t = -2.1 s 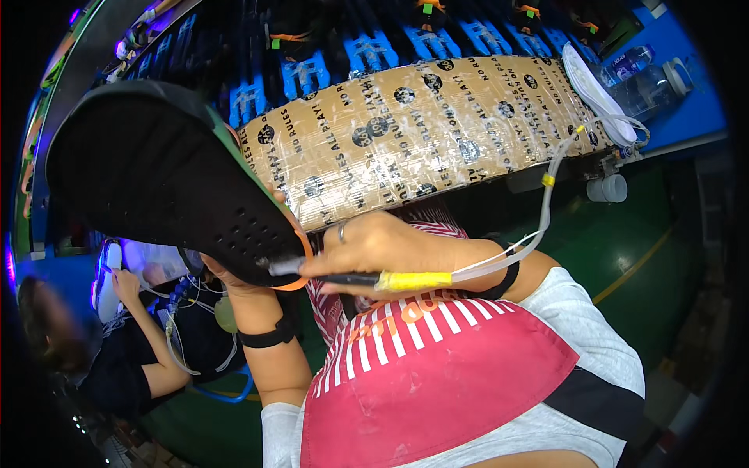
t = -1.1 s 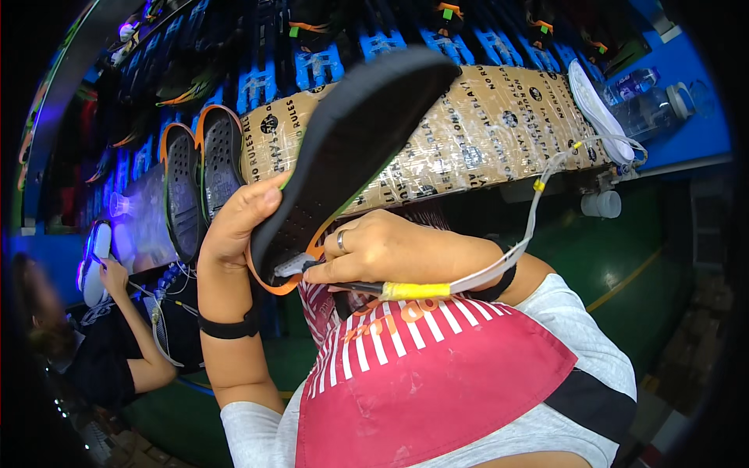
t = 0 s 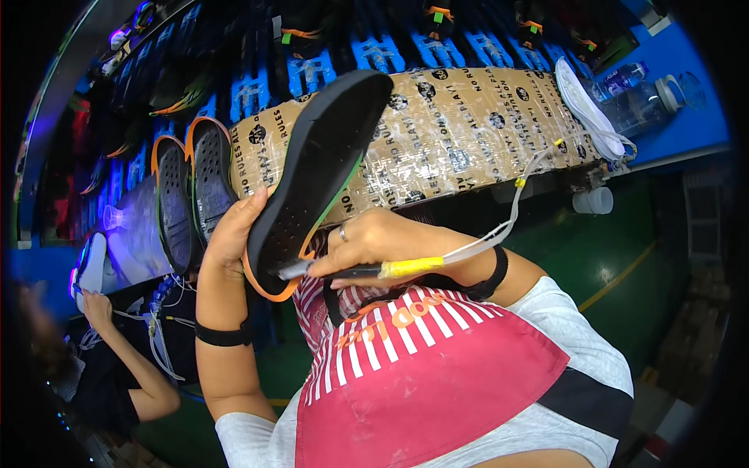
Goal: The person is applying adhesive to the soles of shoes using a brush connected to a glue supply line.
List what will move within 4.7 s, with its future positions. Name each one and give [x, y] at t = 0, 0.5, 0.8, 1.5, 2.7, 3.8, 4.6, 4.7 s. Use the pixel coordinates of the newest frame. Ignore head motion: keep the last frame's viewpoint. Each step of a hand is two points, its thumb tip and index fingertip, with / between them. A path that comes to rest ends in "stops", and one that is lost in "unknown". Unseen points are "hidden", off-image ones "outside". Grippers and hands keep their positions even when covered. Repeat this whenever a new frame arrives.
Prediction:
black shoe sole with orange and green rim: [314, 181] [247, 198] [299, 217] hidden hidden hidden hidden hidden
glue brush with yellow tape and supply tube: [360, 271] [406, 187] [413, 173] [316, 170] [298, 153] [302, 213] [298, 225] [302, 229]
left hand: [263, 189]/[293, 191] [180, 215]/[200, 167] [257, 230]/[301, 196] unknown
right hand: [343, 288]/[322, 279] [381, 207]/[368, 179] [388, 182]/[376, 160] [290, 161]/[297, 141] [266, 163]/[269, 145] [265, 222]/[257, 197] [267, 230]/[257, 203] [267, 231]/[257, 203]

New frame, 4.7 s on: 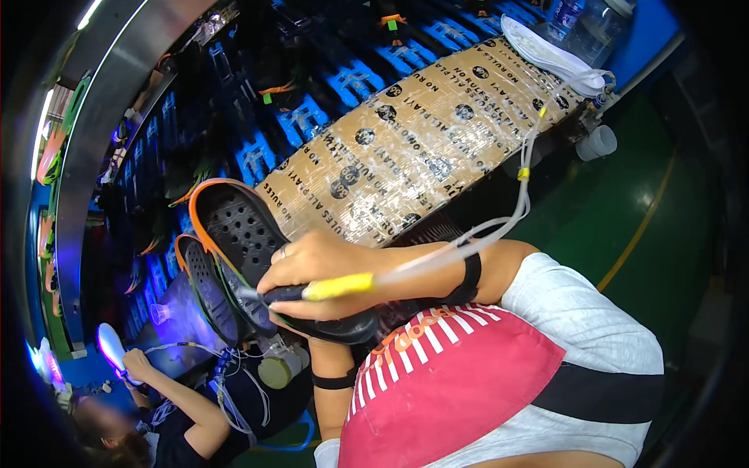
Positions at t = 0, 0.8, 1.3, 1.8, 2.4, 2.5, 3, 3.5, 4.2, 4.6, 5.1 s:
black shoe sole with orange and green rim: hidden hidden hidden hidden [211, 294] [209, 289] [208, 279] [282, 248] [311, 285] stops
glue brush with yellow tape and supply tube: [302, 292] [314, 306] [309, 283] [324, 322] [339, 315] [348, 327] [371, 319] [375, 323] [380, 320] [394, 324] [384, 291]
right hand: [276, 303]/[260, 284] [284, 317]/[273, 304] [272, 305]/[264, 288] [301, 334]/[286, 318] [325, 338]/[301, 330] [333, 341]/[309, 335] [363, 346]/[339, 343] [364, 336]/[341, 338] [369, 323]/[347, 329] [380, 317]/[357, 326] [368, 314]/[351, 305]

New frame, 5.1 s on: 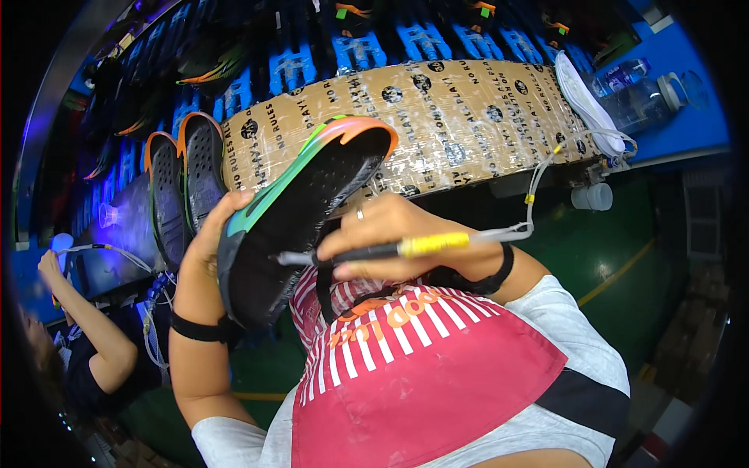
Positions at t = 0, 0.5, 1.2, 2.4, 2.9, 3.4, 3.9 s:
black shoe sole with orange and green rim: [295, 216] [307, 207] [266, 166] hidden hidden hidden hidden
glue brush with yellow tape and supply tube: [374, 252] [399, 152] [399, 167] [429, 121] [425, 127] stops
left hand: [249, 193]/[282, 195] [254, 204]/[296, 193] [237, 212]/[287, 179] unknown
right hand: [346, 273]/[332, 256] [364, 167]/[359, 152] [369, 172]/[365, 146] [419, 114]/[411, 110] [410, 119]/[401, 116] [403, 124]/[394, 119] [403, 120]/[395, 115]

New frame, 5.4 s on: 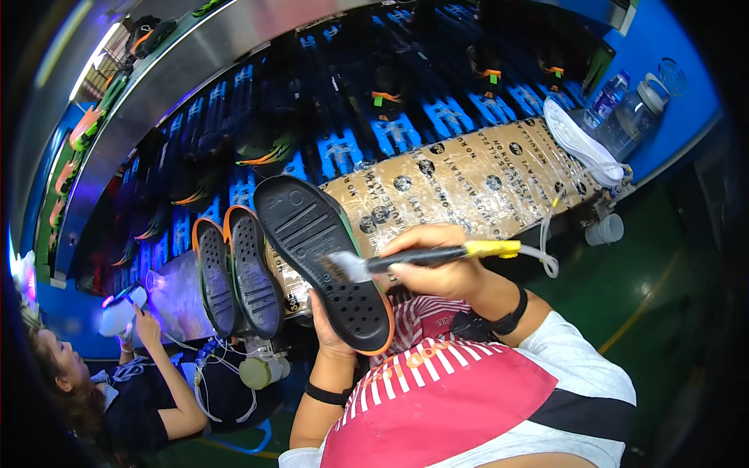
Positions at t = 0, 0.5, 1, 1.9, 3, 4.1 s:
black shoe sole with orange and green rim: [324, 263] [325, 261] [306, 262] [288, 264] [233, 275] [323, 242]
glue brush with yellow tape and supply tube: [421, 256] [358, 324] [362, 338] [346, 323] [359, 333] [389, 350]
left hand: [308, 289]/[352, 263] [324, 293]/[355, 272] [304, 310]/[335, 290] [292, 307]/[325, 283] [240, 307]/[270, 263] [280, 281]/[306, 262]
right hand: [395, 267]/[387, 252] [338, 308]/[321, 295] [341, 328]/[321, 319] [327, 311]/[315, 297] [339, 351]/[319, 341] [373, 354]/[352, 353]

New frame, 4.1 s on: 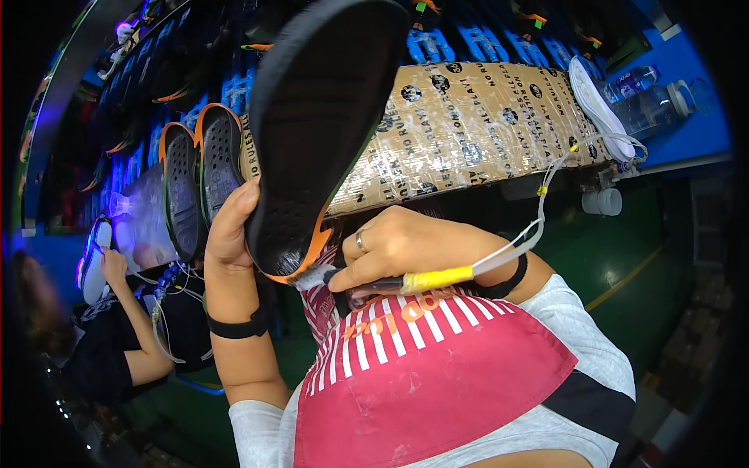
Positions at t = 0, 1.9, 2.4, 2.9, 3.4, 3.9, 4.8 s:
black shoe sole with orange and green rim: [314, 140] [330, 209] [333, 197] [317, 192] [314, 194] [309, 197] [305, 196]
glue brush with yellow tape and supply tube: [384, 284] [454, 160] [425, 189] [372, 152] [382, 150] [372, 153] [320, 182]
left hand: [253, 189]/[288, 167] [290, 226]/[322, 186] [290, 228]/[346, 196] [275, 235]/[322, 201] [155, 282]/[164, 239] [252, 263]/[302, 215] [268, 252]/[307, 208]
right hand: [363, 288]/[339, 285] [441, 170]/[432, 143] [386, 197]/[377, 180] [344, 143]/[351, 127] [343, 141]/[346, 124] [333, 147]/[333, 127] [300, 176]/[299, 159]

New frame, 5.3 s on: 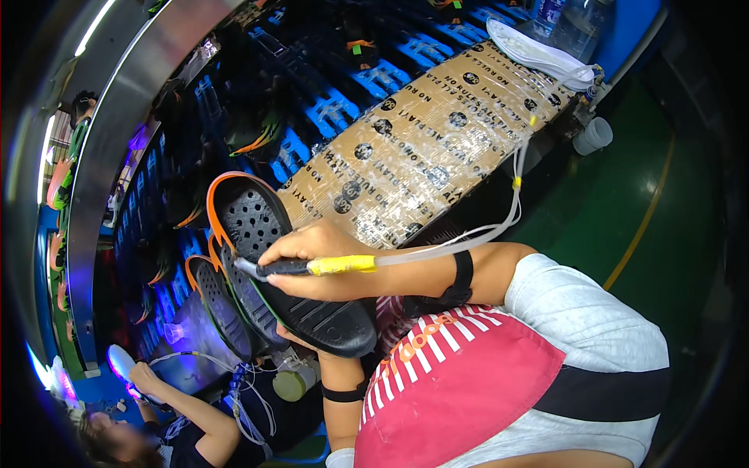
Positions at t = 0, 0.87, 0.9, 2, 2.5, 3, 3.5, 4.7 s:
black shoe sole with orange and green rim: [284, 269] [252, 271] [248, 273] [199, 292] [267, 254] [319, 271] [328, 294] [338, 284]
glue brush with yellow tape and supply tube: [302, 267] [335, 324] [336, 321] [355, 333] [382, 337] [387, 335] [399, 332] [379, 210]
left hand: [276, 323]/[294, 267] [258, 329]/[267, 258] [258, 331]/[265, 258] [226, 366]/[224, 282] [224, 341]/[245, 270] [267, 290]/[301, 271] [281, 291]/[305, 282] [291, 305]/[326, 276]
right hand: [276, 282]/[266, 262] [309, 345]/[291, 334] [307, 340]/[290, 328] [343, 354]/[316, 352] [371, 349]/[348, 354] [376, 338]/[352, 347] [386, 328]/[365, 337] [358, 238]/[353, 231]

